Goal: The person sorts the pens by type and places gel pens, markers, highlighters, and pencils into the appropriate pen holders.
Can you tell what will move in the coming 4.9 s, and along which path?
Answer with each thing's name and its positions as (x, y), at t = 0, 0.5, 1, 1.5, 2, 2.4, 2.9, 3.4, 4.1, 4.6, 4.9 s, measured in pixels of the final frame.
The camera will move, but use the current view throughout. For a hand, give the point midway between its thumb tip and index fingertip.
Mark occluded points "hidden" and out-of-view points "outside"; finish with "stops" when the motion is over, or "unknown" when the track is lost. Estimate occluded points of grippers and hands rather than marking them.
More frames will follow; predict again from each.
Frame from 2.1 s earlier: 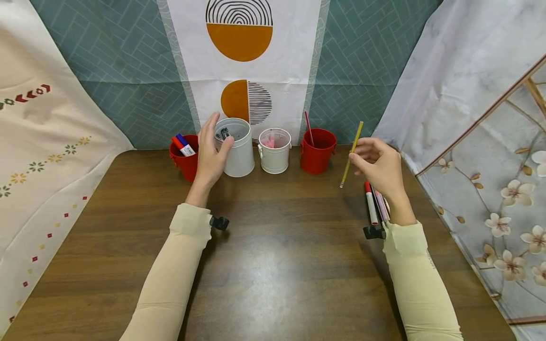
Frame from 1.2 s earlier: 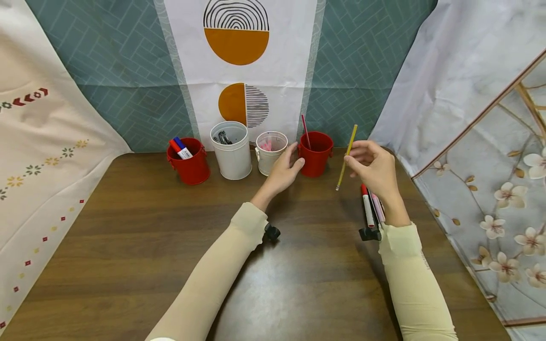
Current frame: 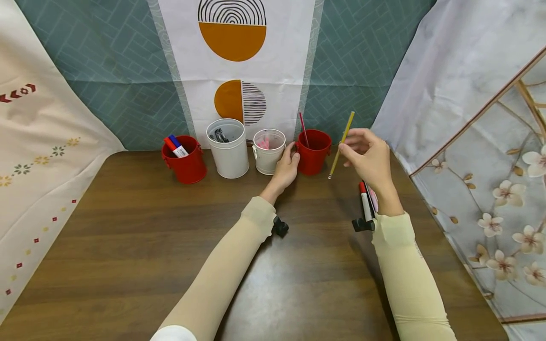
yellow pencil: (341, 145) (334, 106) (322, 116) (314, 131) (310, 138) stops
white marker with red cap: (365, 202) (365, 202) (365, 202) (365, 202) (365, 202) (365, 202) (365, 202) (365, 202) (358, 206) (352, 202) (350, 192)
right hand: (341, 140) (334, 103) (321, 108) (314, 124) (322, 122) (354, 129) (368, 164) (361, 182) (359, 196) (351, 194) (348, 184)

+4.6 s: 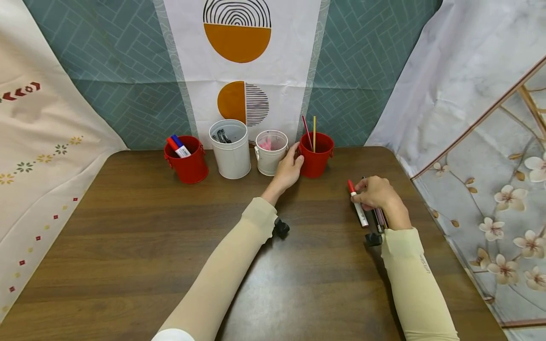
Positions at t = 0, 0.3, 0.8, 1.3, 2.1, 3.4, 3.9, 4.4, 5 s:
white marker with red cap: (357, 203) (355, 192) (349, 181) (343, 179) (334, 179) (285, 153) (232, 125) (196, 125) (184, 133)
left hand: (298, 148) (298, 151) (286, 159) (232, 136) (163, 137) (168, 152) (167, 152) unknown
right hand: (353, 196) (349, 186) (344, 174) (338, 172) (330, 172) (282, 146) (228, 118) (190, 117) (176, 126)

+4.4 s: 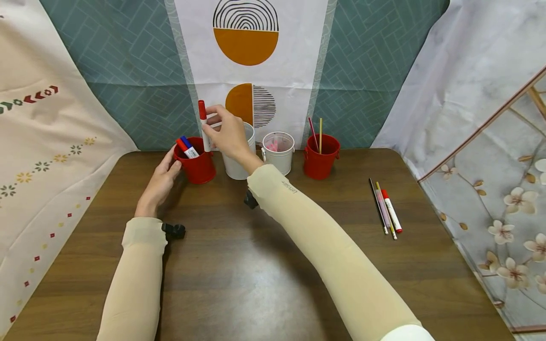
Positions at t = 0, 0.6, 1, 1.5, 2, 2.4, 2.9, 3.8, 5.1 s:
white marker with red cap: (205, 126) (193, 134) (199, 150) stops
black pencil: (378, 206) (378, 206) (378, 206) (378, 206) (378, 206) (378, 206) (378, 206) (371, 209) (348, 169)
right hand: (200, 118) (186, 127) (190, 131) (202, 129) (279, 119) (336, 133) (362, 176) (370, 198) (353, 162)

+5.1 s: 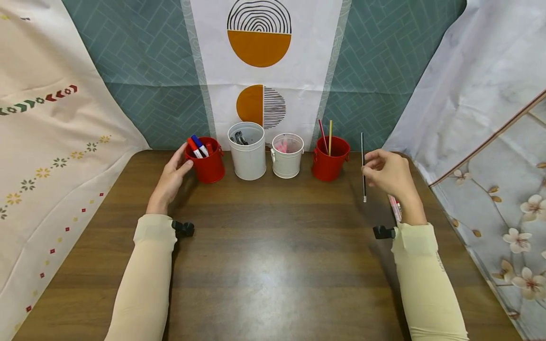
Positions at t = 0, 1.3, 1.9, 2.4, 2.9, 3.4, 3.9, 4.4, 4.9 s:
black pencil: (363, 168) (365, 157) (366, 156) (364, 157) (363, 157) (362, 157) (362, 155) (372, 135) (355, 114)
left hand: (185, 151) (205, 129) (297, 147) (314, 153) stops
right hand: (363, 165) (362, 157) (362, 157) (360, 157) (359, 158) (359, 158) (360, 156) (369, 135) (352, 112)

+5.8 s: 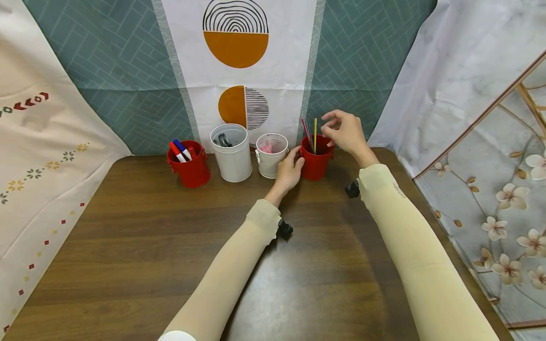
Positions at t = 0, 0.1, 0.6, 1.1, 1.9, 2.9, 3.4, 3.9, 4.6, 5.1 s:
pink highlighter: (379, 205) (379, 205) (379, 205) (379, 205) (379, 205) (374, 203) (374, 196) (368, 193) (366, 192) (353, 185)
left hand: (300, 152) (300, 152) (300, 152) (300, 152) (300, 152) (300, 151) (297, 157) (274, 151) (261, 151) (259, 151)
right hand: (320, 123) (324, 122) (367, 138) (380, 174) (378, 200) (368, 199) (369, 192) (365, 189) (363, 188) (350, 181)

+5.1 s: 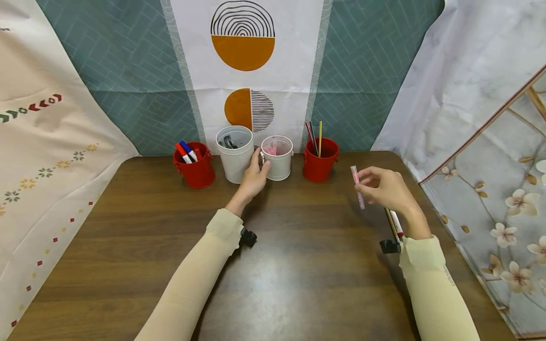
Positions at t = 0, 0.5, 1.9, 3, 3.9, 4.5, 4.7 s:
pink highlighter: (357, 188) (336, 160) (282, 135) (275, 149) stops
right hand: (354, 184) (333, 157) (279, 127) (293, 127) (362, 152) (374, 183) (376, 187)

